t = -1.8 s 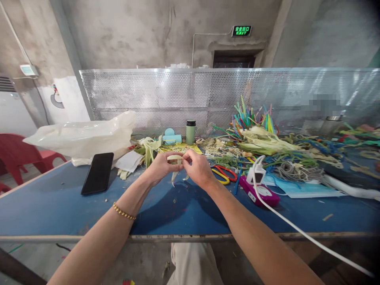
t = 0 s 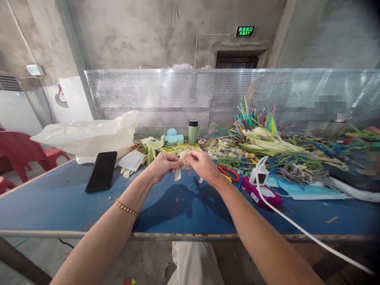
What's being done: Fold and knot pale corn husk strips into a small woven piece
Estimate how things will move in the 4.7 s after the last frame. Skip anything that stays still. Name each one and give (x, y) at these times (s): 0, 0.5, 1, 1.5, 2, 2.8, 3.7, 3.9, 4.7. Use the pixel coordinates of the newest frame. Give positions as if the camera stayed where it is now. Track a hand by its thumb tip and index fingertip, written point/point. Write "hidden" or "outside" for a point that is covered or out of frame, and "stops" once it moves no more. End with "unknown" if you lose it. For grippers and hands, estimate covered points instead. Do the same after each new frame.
pale woven corn husk strips: (182, 161) (181, 159) (180, 159) (180, 161) (179, 163) (179, 163) (180, 176) (180, 176) (183, 165)
left hand: (187, 166)/(181, 168) (184, 163)/(176, 165) (184, 163)/(178, 165) (185, 164)/(179, 168) (186, 168)/(180, 169) (187, 169)/(179, 170) (182, 179)/(178, 180) (183, 180)/(174, 178) (186, 171)/(180, 169)
right hand: (183, 156)/(186, 162) (202, 151)/(196, 153) (192, 150)/(191, 153) (188, 161)/(188, 163) (184, 160)/(186, 165) (183, 163)/(184, 159) (182, 173)/(180, 173) (181, 170)/(180, 173) (192, 148)/(192, 151)

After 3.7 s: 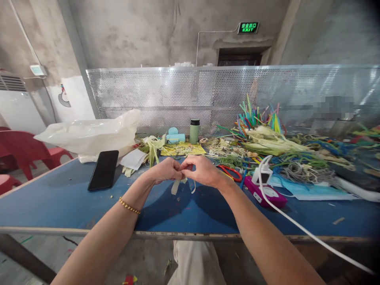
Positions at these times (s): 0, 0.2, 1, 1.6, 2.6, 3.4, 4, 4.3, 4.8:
pale woven corn husk strips: (181, 175) (181, 176) (184, 164) (183, 162) (183, 162) (183, 163) (182, 162) (182, 162) (185, 161)
left hand: (183, 179)/(180, 180) (185, 179)/(176, 177) (188, 170)/(181, 168) (186, 166)/(181, 164) (187, 165)/(183, 164) (188, 165)/(181, 165) (188, 165)/(183, 167) stops
right hand: (184, 172)/(182, 173) (183, 170)/(181, 172) (194, 147)/(193, 151) (187, 157)/(185, 160) (188, 157)/(186, 159) (185, 159)/(183, 160) (185, 158)/(187, 163) (184, 159)/(185, 160) (187, 153)/(187, 156)

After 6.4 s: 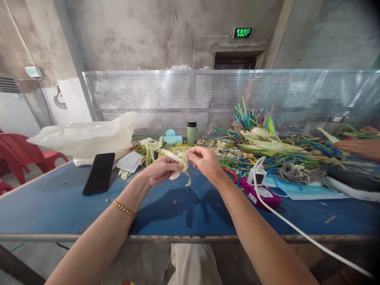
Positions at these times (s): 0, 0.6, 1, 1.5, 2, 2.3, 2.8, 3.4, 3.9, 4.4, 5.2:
pale woven corn husk strips: (184, 162) (186, 172) (184, 176) (181, 166) (181, 163) (177, 161) (177, 157) (178, 158) (178, 158) (180, 156) (184, 159)
left hand: (187, 167)/(182, 170) (190, 179)/(185, 176) (190, 177)/(185, 180) (184, 160)/(182, 165) (186, 161)/(179, 165) (180, 153)/(175, 159) (176, 151)/(172, 155) (181, 154)/(178, 158) (181, 155)/(177, 157) (181, 155)/(178, 160) (186, 161)/(184, 164)
right hand: (187, 154)/(187, 158) (182, 159)/(184, 163) (179, 161)/(181, 165) (184, 161)/(184, 165) (190, 154)/(191, 153) (178, 162)/(184, 169) (179, 165)/(183, 170) (181, 158)/(178, 159) (180, 159)/(183, 163) (181, 157)/(184, 160) (185, 151)/(187, 156)

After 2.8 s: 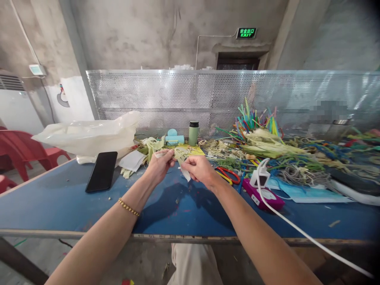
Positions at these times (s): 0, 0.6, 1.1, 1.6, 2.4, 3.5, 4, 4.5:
left hand: (178, 150)/(174, 155) (183, 154)/(180, 157) (183, 154)/(180, 157) (183, 155)/(180, 160) (188, 161)/(186, 164) (184, 155)/(180, 159) (183, 155)/(179, 159) (186, 157)/(181, 160)
right hand: (181, 164)/(185, 170) (184, 158)/(180, 159) (182, 159)/(185, 163) (183, 157)/(186, 160) (187, 151)/(189, 156) (182, 160)/(184, 163) (182, 158)/(184, 163) (181, 157)/(182, 159)

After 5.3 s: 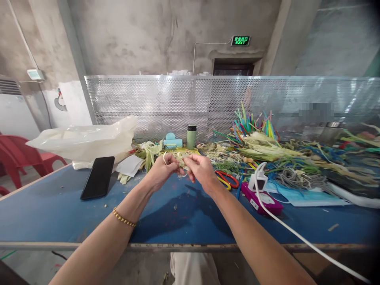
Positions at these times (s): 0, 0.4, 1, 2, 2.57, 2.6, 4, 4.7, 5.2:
pale woven corn husk strips: (181, 160) (180, 165) (180, 162) (180, 161) (178, 161) (179, 161) (182, 169) (182, 171) (184, 167)
left hand: (182, 166)/(176, 165) (182, 171)/(178, 169) (178, 169)/(178, 163) (178, 167)/(176, 157) (178, 169)/(179, 165) (179, 169)/(179, 167) (180, 174)/(182, 172) (188, 173)/(185, 175) (188, 171)/(186, 174)
right hand: (183, 159)/(184, 164) (181, 163)/(180, 166) (181, 166)/(182, 171) (184, 160)/(186, 167) (181, 168)/(182, 168) (181, 168)/(182, 168) (181, 160)/(185, 166) (180, 161)/(187, 168) (182, 156)/(189, 168)

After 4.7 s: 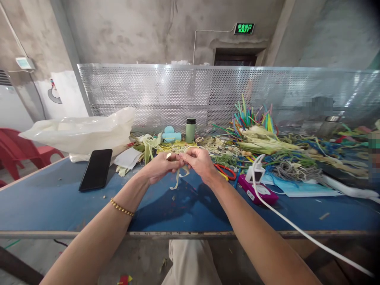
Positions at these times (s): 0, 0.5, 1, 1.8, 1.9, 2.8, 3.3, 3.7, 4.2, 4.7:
left hand: (187, 165)/(184, 167) (187, 163)/(185, 166) (186, 158)/(180, 163) (182, 163)/(177, 163) (182, 161)/(177, 163) (177, 162)/(179, 159) (178, 161)/(180, 159) (177, 164)/(182, 164) stops
right hand: (179, 153)/(186, 160) (181, 149)/(188, 160) (179, 161)/(181, 164) (183, 161)/(183, 160) (184, 161)/(183, 161) (183, 159)/(183, 160) (180, 156)/(183, 160) stops

